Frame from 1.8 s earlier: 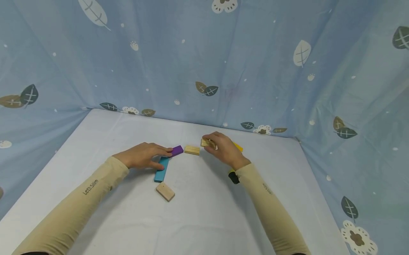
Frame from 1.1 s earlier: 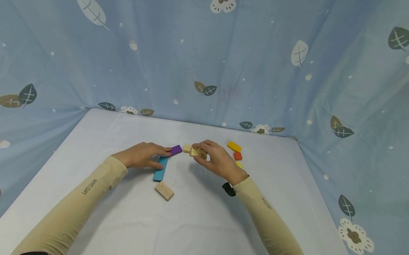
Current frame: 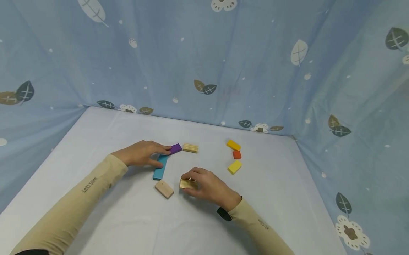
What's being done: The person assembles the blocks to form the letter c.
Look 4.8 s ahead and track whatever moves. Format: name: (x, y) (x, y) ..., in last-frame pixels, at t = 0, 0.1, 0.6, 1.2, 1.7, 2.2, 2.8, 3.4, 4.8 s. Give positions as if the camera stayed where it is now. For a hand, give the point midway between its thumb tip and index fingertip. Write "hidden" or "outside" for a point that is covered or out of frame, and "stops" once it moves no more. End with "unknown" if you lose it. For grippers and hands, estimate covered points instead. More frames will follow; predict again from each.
striped natural wood block: (188, 184) (187, 187) (183, 193) (182, 195) stops
right hand: (181, 187) (180, 190) (176, 196) (175, 198) (174, 199) (173, 198) (173, 198) (174, 195) (225, 165)

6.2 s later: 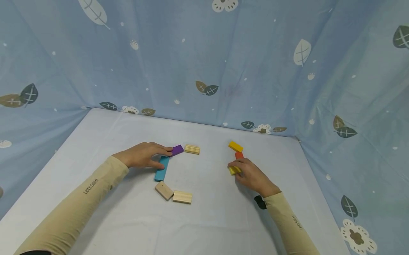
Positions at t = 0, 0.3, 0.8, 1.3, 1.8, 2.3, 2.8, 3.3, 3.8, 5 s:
light yellow block: (235, 170) (235, 170) (236, 169) (236, 168) (233, 165) (226, 156) (219, 154) (212, 154) (209, 155) (208, 153)
right hand: (232, 172) (232, 172) (234, 171) (233, 171) (230, 167) (222, 156) (215, 154) (208, 155) (204, 156) (204, 154)

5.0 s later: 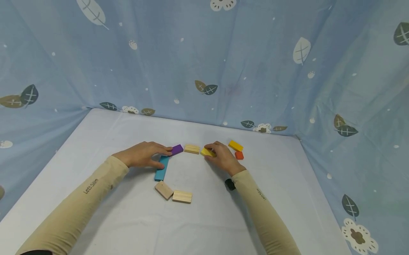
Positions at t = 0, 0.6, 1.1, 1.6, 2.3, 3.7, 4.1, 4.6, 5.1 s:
right hand: (203, 154) (203, 153) (217, 142) (229, 142) (232, 146) (227, 148) stops

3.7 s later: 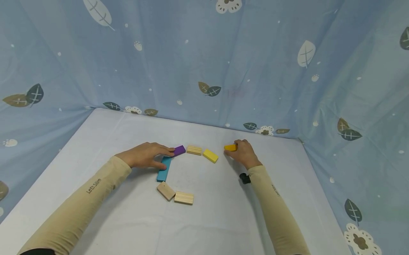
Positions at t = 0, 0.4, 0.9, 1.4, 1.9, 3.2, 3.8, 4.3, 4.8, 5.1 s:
golden orange block: (231, 148) (231, 147) (232, 146) (231, 146) (223, 154) (207, 189) (206, 196) stops
right hand: (229, 149) (229, 148) (229, 147) (226, 149) (218, 158) (203, 195) (204, 200) (202, 200) (203, 199) (206, 195)

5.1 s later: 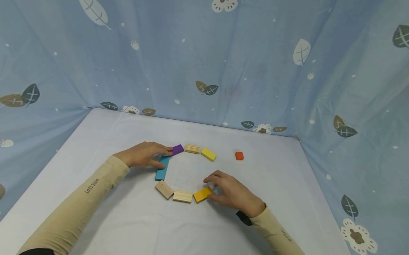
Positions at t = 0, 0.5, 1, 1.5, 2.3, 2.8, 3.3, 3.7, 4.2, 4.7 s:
small red block: (240, 156) (240, 156) (240, 156) (240, 156) (240, 155) (239, 154) (234, 152) (225, 159) (218, 167) (216, 176)
right hand: (204, 193) (215, 182) (231, 166) (237, 157) (238, 157) (238, 155) (233, 154) (223, 161) (216, 170) (213, 178)

